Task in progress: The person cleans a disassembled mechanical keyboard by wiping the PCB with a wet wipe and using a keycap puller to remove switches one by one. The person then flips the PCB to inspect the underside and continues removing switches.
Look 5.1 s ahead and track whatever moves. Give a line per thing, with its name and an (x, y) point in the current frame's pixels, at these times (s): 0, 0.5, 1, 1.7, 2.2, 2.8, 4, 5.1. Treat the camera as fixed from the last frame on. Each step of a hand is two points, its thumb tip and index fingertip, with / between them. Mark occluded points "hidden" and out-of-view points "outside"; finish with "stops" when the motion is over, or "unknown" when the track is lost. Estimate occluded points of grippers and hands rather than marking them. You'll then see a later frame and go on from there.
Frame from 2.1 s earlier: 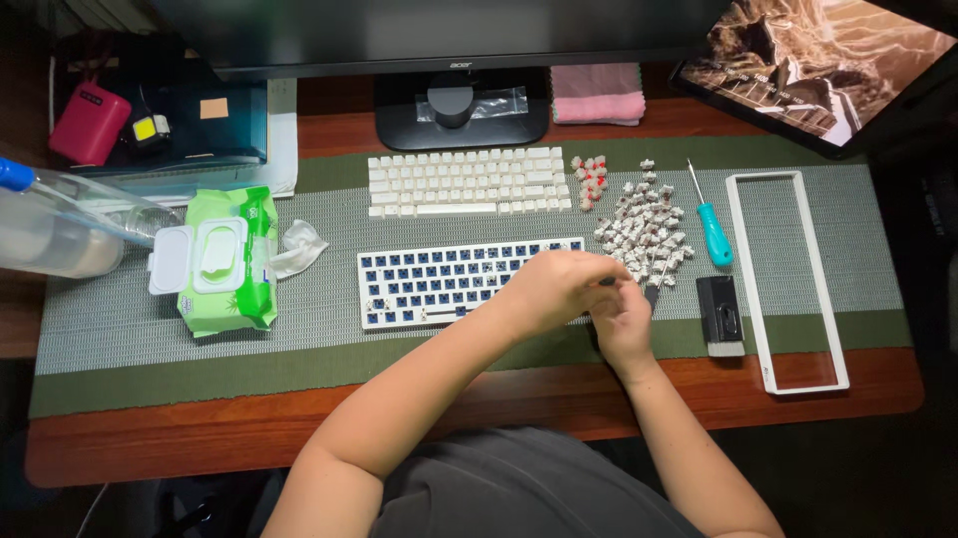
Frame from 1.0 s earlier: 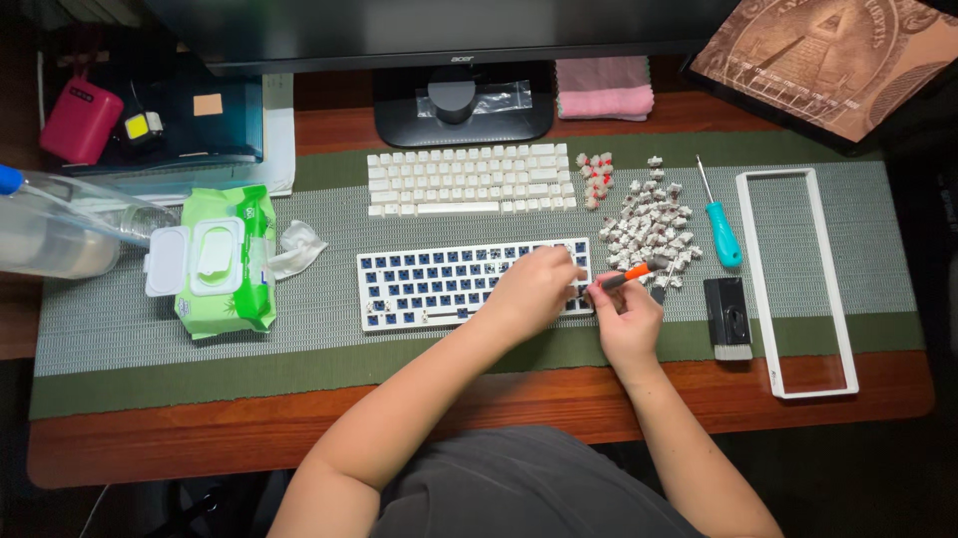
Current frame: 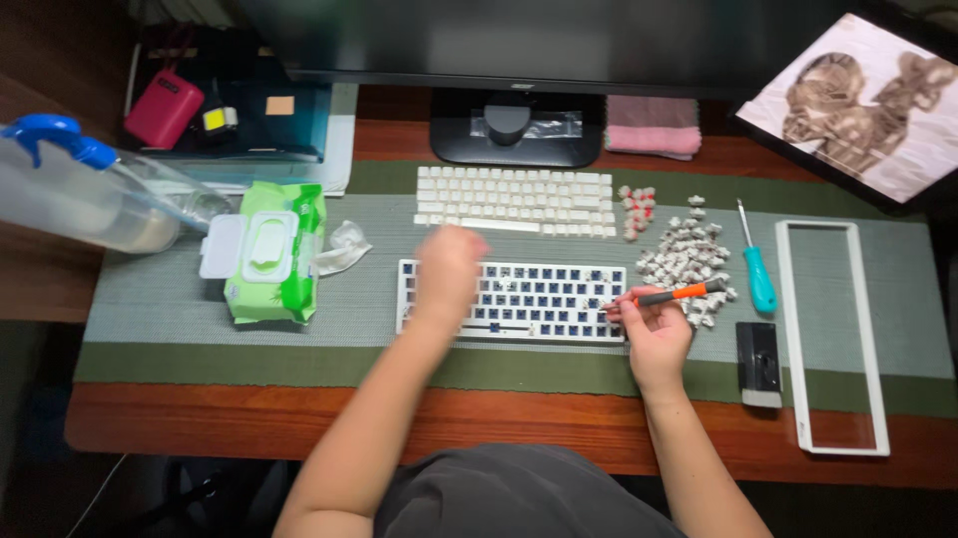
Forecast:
orange and gray precision screwdriver: (668, 296) (604, 273) (524, 262) (455, 286) (415, 316) (420, 318) hidden (399, 310)
left hand: (478, 249)/(480, 249) (394, 203)/(389, 208) (404, 277)/(407, 255) (434, 326)/(395, 271) (389, 319)/(402, 285) (406, 322)/(397, 308) (385, 324)/(391, 296) (408, 312)/(390, 301)
right hand: (627, 302)/(636, 289) (568, 287)/(586, 268) (501, 284)/(503, 269) (438, 302)/(440, 288) (426, 318)/(418, 309) (425, 319)/(421, 303) (420, 313)/(413, 301) (415, 321)/(399, 299)

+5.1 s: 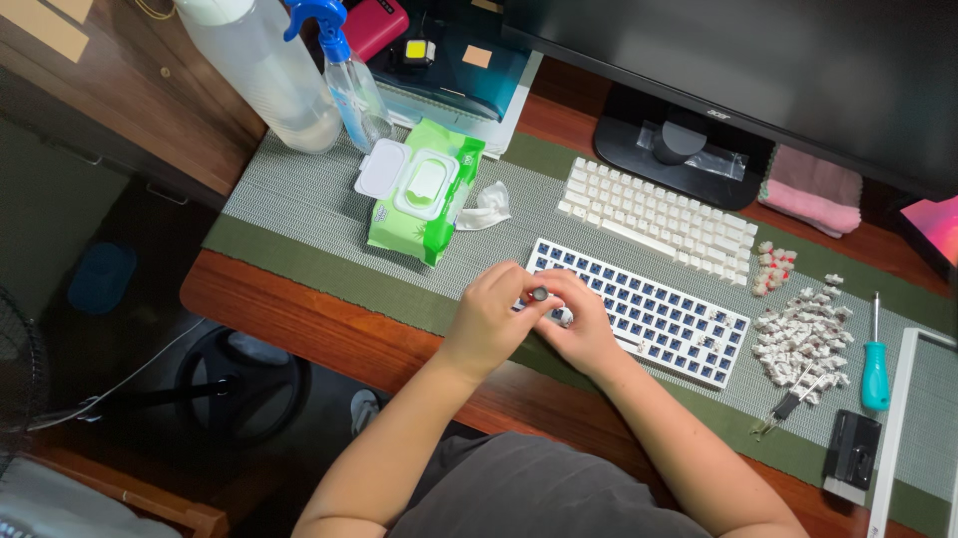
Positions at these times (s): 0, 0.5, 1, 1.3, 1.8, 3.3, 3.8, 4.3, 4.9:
orange and gray precision screwdriver: (537, 296) (550, 294) (547, 293) (550, 285) (555, 272) (687, 257) (599, 378) (607, 380) (659, 354)
left hand: (555, 302)/(544, 285) (558, 302)/(558, 281) (541, 299)/(556, 274) (547, 302)/(559, 275) (531, 293)/(529, 266) (540, 222)/(542, 221) (534, 334)/(528, 271) (549, 332)/(548, 286) (590, 388)/(604, 358)
right hand: (537, 311)/(533, 285) (547, 309)/(542, 288) (542, 305)/(536, 283) (536, 302)/(533, 279) (545, 292)/(541, 267) (695, 281)/(692, 251) (625, 396)/(625, 383) (630, 392)/(634, 382) (636, 356)/(639, 349)

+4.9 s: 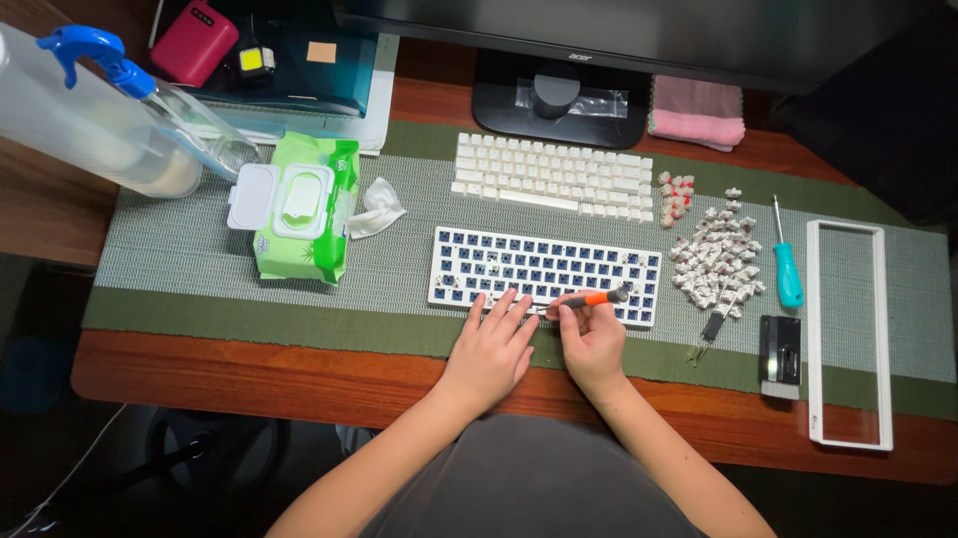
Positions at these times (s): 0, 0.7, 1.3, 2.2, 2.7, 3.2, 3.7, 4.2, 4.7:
orange and gray precision screwdriver: (585, 300) (589, 293) (581, 305) (569, 325) (570, 339) (565, 323) (571, 329) (569, 297) (570, 302)
left hand: (529, 351)/(534, 319) (529, 352)/(532, 322) (557, 343)/(583, 329) (569, 334)/(571, 316) (571, 338)/(584, 319) (567, 327)/(573, 306) (557, 329)/(575, 306) (531, 314)/(532, 304) (536, 315)/(530, 314)
right hand: (565, 308)/(566, 301) (565, 303)/(569, 295) (549, 331)/(550, 318) (560, 328)/(553, 312) (545, 329)/(547, 317) (548, 329)/(560, 296) (557, 323)/(554, 301) (558, 305)/(564, 281) (559, 309)/(563, 289)

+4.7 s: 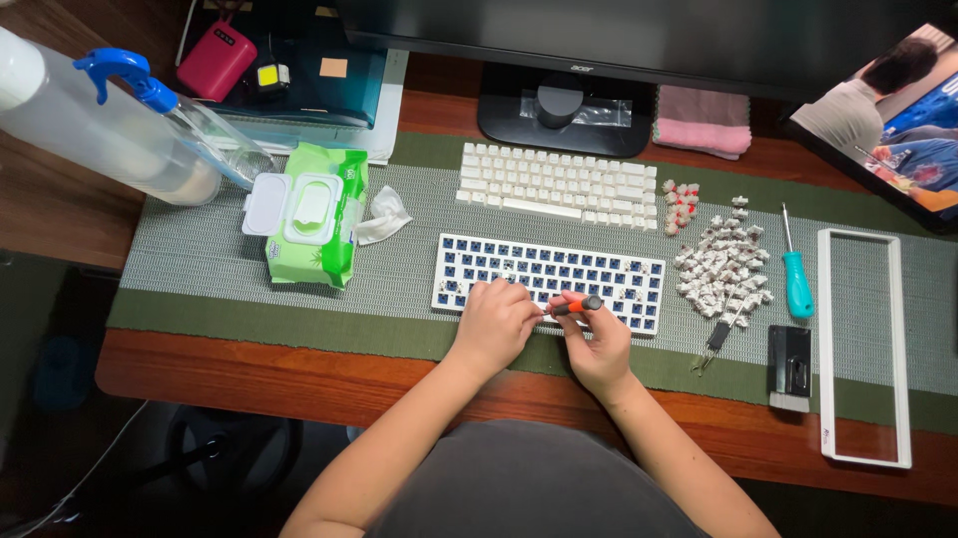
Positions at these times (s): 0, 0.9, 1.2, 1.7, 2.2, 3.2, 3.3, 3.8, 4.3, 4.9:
orange and gray precision screwdriver: (572, 306) (601, 265) (598, 241) (524, 227) (535, 236) stops
left hand: (539, 319)/(533, 317) (444, 178)/(440, 181) (434, 172)/(438, 173) (442, 264)/(440, 248) (444, 296)/(444, 285) (444, 294)/(443, 288) (447, 294)/(446, 285) (450, 291)/(446, 285) (446, 292)/(443, 282) (440, 301)/(439, 290)
right hand: (561, 313)/(565, 293) (587, 287)/(598, 258) (592, 268)/(594, 233) (546, 236)/(531, 224) (647, 311)/(651, 301) (653, 306)/(655, 299) (650, 305)/(654, 298) (652, 305)/(658, 296) (652, 306)/(659, 299) (657, 313)/(662, 304)

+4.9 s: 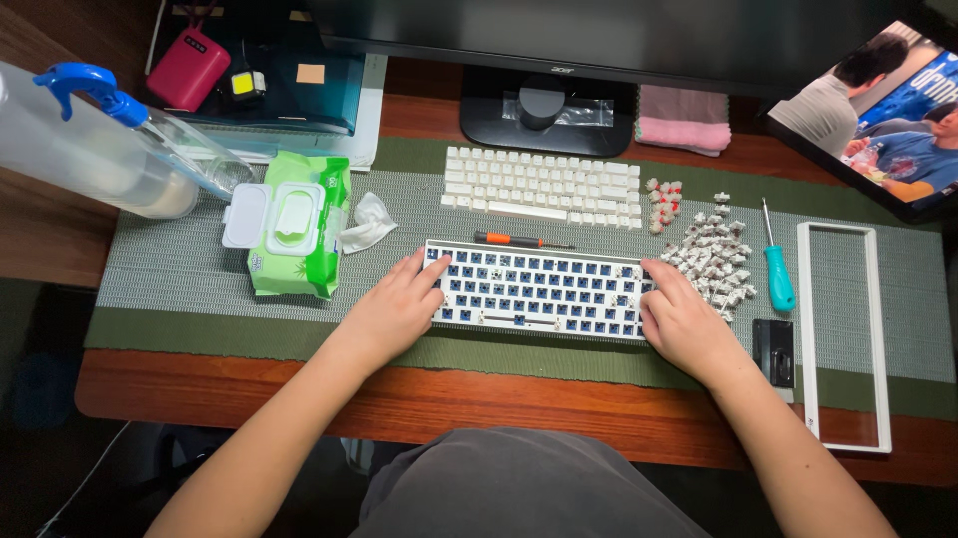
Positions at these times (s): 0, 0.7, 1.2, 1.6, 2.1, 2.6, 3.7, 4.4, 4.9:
keyboard circuit board with white plate: (536, 290) (536, 287) (536, 286) (530, 288) (537, 271) (541, 270) (571, 280) stops
left hand: (428, 308)/(427, 298) (422, 268)/(421, 235) (421, 259)/(422, 237) (417, 257)/(419, 235) (413, 260)/(418, 238) (413, 263)/(419, 243) (472, 255)/(467, 252) (476, 258)/(470, 257) (486, 249)/(463, 208)
right hand: (645, 312)/(649, 303) (642, 309)/(644, 295) (554, 336)/(560, 265) (525, 324)/(505, 268) (535, 312)/(514, 251) (546, 313)/(529, 249) (576, 274)/(545, 259) (578, 273)/(545, 261) (581, 263)/(552, 259)

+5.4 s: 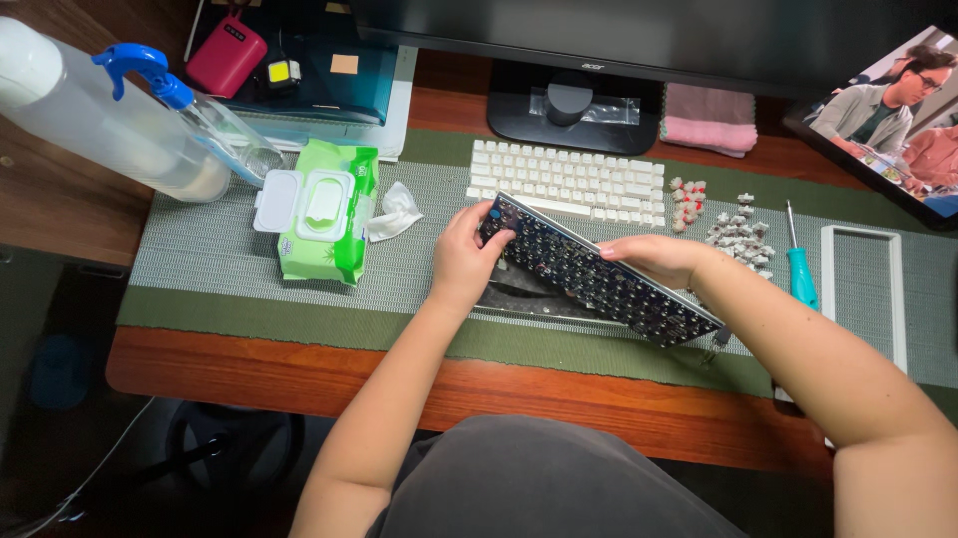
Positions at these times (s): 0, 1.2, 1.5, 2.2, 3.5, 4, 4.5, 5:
left hand: (512, 236)/(490, 204) (479, 233)/(492, 200) (490, 239)/(486, 231) (506, 238)/(498, 237) stops
right hand: (607, 252)/(588, 255) (600, 247)/(583, 250) (602, 258)/(582, 254) (600, 259)/(580, 259) (587, 259)/(575, 260) stops

